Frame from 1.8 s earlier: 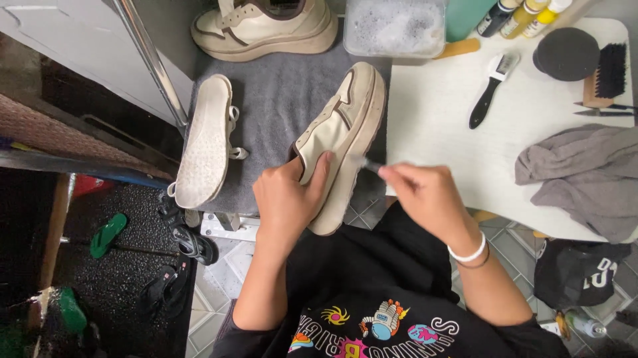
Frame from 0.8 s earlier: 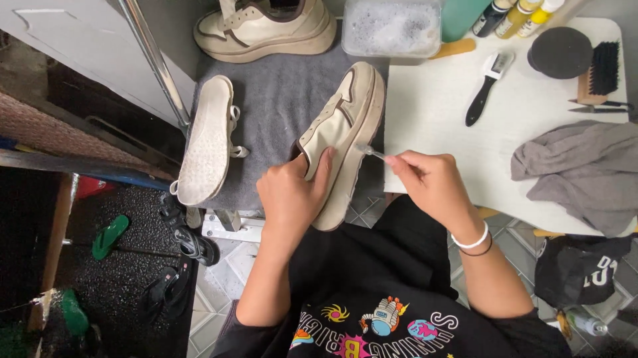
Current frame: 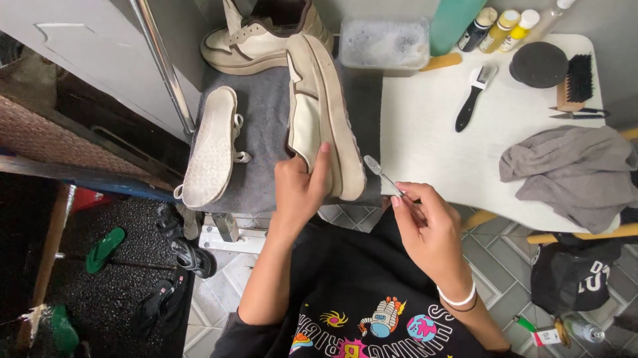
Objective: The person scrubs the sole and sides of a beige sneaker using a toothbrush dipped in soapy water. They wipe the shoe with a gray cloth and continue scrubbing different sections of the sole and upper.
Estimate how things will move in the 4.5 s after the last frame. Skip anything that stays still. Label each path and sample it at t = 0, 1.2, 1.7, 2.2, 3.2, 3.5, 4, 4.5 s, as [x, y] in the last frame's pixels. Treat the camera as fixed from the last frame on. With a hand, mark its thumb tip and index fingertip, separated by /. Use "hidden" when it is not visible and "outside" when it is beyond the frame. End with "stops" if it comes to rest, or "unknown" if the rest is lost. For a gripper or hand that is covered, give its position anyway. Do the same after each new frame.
beige sneaker with brown trim: [321, 117] [326, 109] [331, 108] stops
clear toothbrush: [395, 186] [376, 155] [383, 161] [388, 171] [383, 153] [384, 158] [389, 171] [393, 185]
left hand: [323, 148]/[310, 190] [352, 139]/[346, 164] [351, 140]/[348, 162] [352, 139]/[351, 160] [356, 139]/[352, 159] [355, 140]/[353, 160] [357, 140]/[354, 159] [358, 141]/[347, 159]
right hand: [399, 201]/[399, 190] [386, 173]/[376, 163] [390, 180]/[382, 172] [397, 192]/[388, 180] [390, 167]/[382, 162] [389, 177]/[382, 172] [395, 189]/[388, 177] [400, 207]/[394, 185]

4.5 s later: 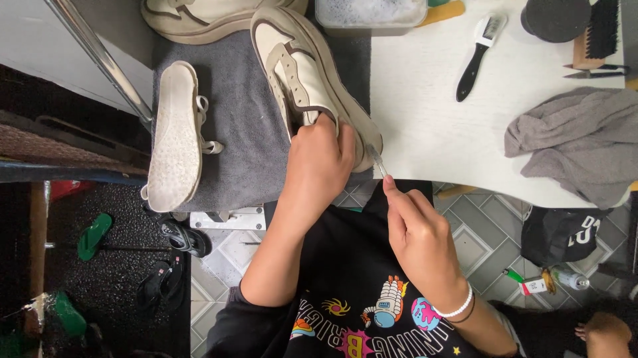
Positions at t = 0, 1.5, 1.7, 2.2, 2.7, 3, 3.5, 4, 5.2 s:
beige sneaker with brown trim: [310, 87] [312, 89] [312, 90] [312, 90] [311, 89] [311, 91] [311, 91] [308, 92] [300, 101]
clear toothbrush: [385, 177] [383, 167] [390, 180] [377, 135] [390, 171] [375, 140] [384, 170] [372, 150] [388, 182]
left hand: [343, 128]/[331, 149] [340, 124]/[338, 146] [340, 124]/[338, 146] [342, 124]/[337, 141] [340, 123]/[337, 139] [339, 123]/[336, 138] [338, 125]/[336, 142] [339, 124]/[335, 143] [315, 139]/[313, 174]
right hand: [394, 202]/[385, 178] [392, 190]/[381, 177] [397, 204]/[387, 191] [386, 153]/[375, 148] [399, 192]/[387, 183] [383, 158]/[373, 154] [393, 193]/[384, 181] [380, 167]/[373, 160] [401, 203]/[389, 190]

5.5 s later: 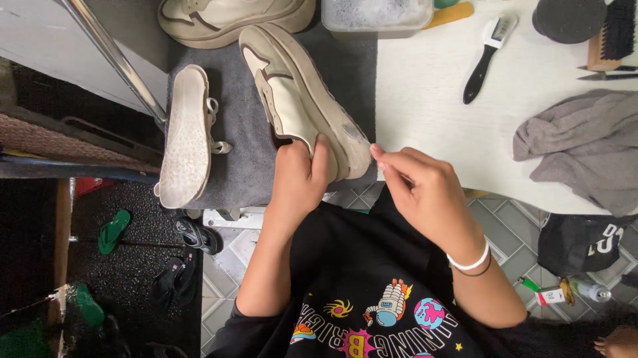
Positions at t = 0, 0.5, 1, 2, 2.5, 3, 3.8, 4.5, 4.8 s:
beige sneaker with brown trim: [302, 103] [302, 104] [294, 112] [293, 112] [290, 115] [283, 120] [286, 123] [288, 123] [319, 129]
clear toothbrush: [373, 146] [380, 175] [336, 128] [354, 153] [396, 119] [399, 43] [425, 56] [430, 65] [430, 65]
gray cloth: [583, 147] [583, 147] [583, 147] [583, 147] [583, 147] [583, 147] [583, 147] [600, 138] [597, 141]
left hand: [318, 137]/[314, 174] [316, 140]/[313, 177] [305, 147]/[307, 182] [306, 147]/[305, 185] [302, 151]/[301, 189] [294, 157]/[299, 189] [294, 157]/[301, 186] [300, 155]/[282, 191] [320, 177]/[288, 201]
right hand: [385, 162]/[372, 161] [392, 192]/[382, 190] [353, 139]/[340, 141] [370, 167]/[362, 169] [406, 135]/[401, 121] [400, 63]/[401, 57] [420, 79]/[430, 67] [551, 190]/[564, 163] [569, 184]/[570, 172]

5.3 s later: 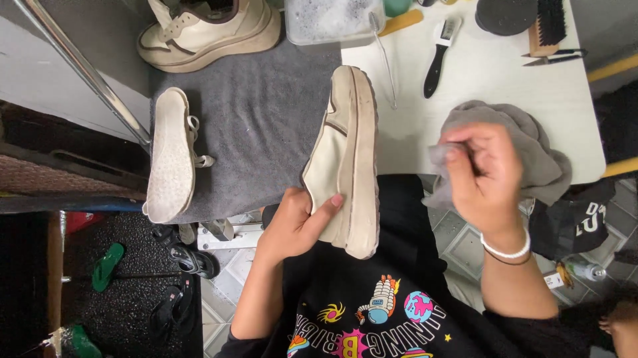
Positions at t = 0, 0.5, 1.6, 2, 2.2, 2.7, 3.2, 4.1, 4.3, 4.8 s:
beige sneaker with brown trim: [345, 161] [358, 159] [362, 158] [363, 157] [361, 152] [359, 149] [343, 138] [333, 141] [342, 142] [334, 145]
gray cloth: [508, 154] [487, 157] [484, 162] [484, 163] [481, 163] [477, 166] [470, 175] [415, 196] [405, 198] [416, 184]
left hand: [339, 199]/[306, 217] [357, 201]/[329, 233] [363, 202]/[328, 222] [370, 203]/[336, 221] [369, 200]/[339, 216] [373, 197]/[346, 214] [358, 183]/[334, 205] [339, 176]/[331, 214] [349, 180]/[337, 216] [349, 176]/[341, 215]
right hand: [453, 145]/[455, 138] [376, 164]/[371, 169] [404, 186]/[397, 178] [404, 171]/[391, 178] [398, 190]/[388, 191] [410, 215]/[387, 214] [394, 235]/[378, 235] [389, 211]/[381, 210] [400, 177]/[393, 176] [386, 203]/[377, 204]

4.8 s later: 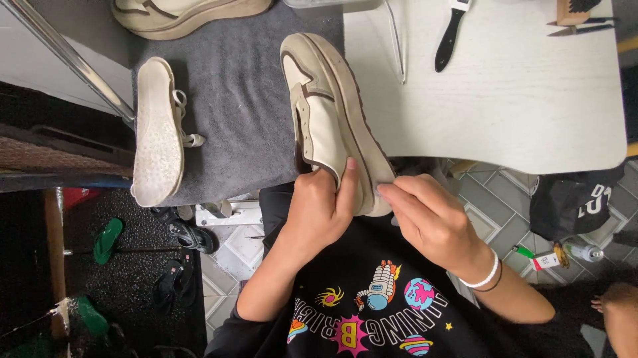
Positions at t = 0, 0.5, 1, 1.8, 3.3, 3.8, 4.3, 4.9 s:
beige sneaker with brown trim: [332, 124] [328, 120] [323, 123] [319, 119] [305, 115] [318, 127] [296, 131] [313, 128]
gray cloth: [424, 173] [424, 181] [414, 186] [423, 183] [413, 181] [414, 181] [397, 189] [432, 200]
left hand: [348, 160]/[339, 201] [340, 157]/[331, 202] [325, 155]/[321, 196] [326, 146]/[325, 191] [330, 155]/[336, 187] [308, 161]/[324, 187] [306, 154]/[280, 118] [353, 171]/[315, 132]
right hand: [388, 191]/[378, 191] [387, 202]/[380, 202] [417, 194]/[414, 193] [386, 195]/[374, 204] [386, 187]/[386, 197] [392, 182]/[396, 197] [380, 195]/[390, 178] [448, 203]/[463, 201]

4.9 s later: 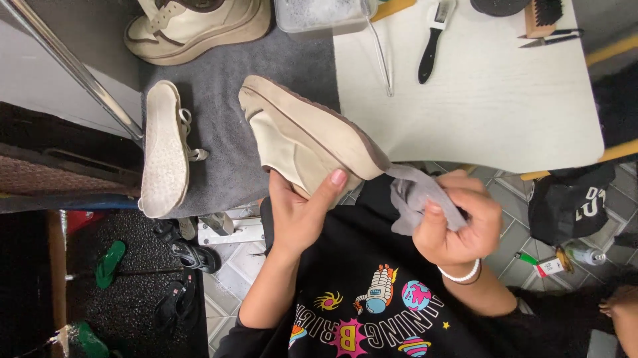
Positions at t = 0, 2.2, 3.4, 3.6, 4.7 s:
beige sneaker with brown trim: [307, 137] [274, 134] [282, 120] [276, 120] [266, 117]
clear toothbrush: [382, 53] [382, 53] [376, 14] outside outside
gray cloth: [419, 197] [580, 97] [451, 81] stops
left hand: [345, 173]/[309, 141] [298, 170]/[277, 195] [294, 178]/[288, 182] [300, 169]/[263, 186] [267, 134]/[252, 175]
right hand: [433, 198]/[447, 196] [626, 119]/[619, 133] [381, 34]/[387, 21] outside outside

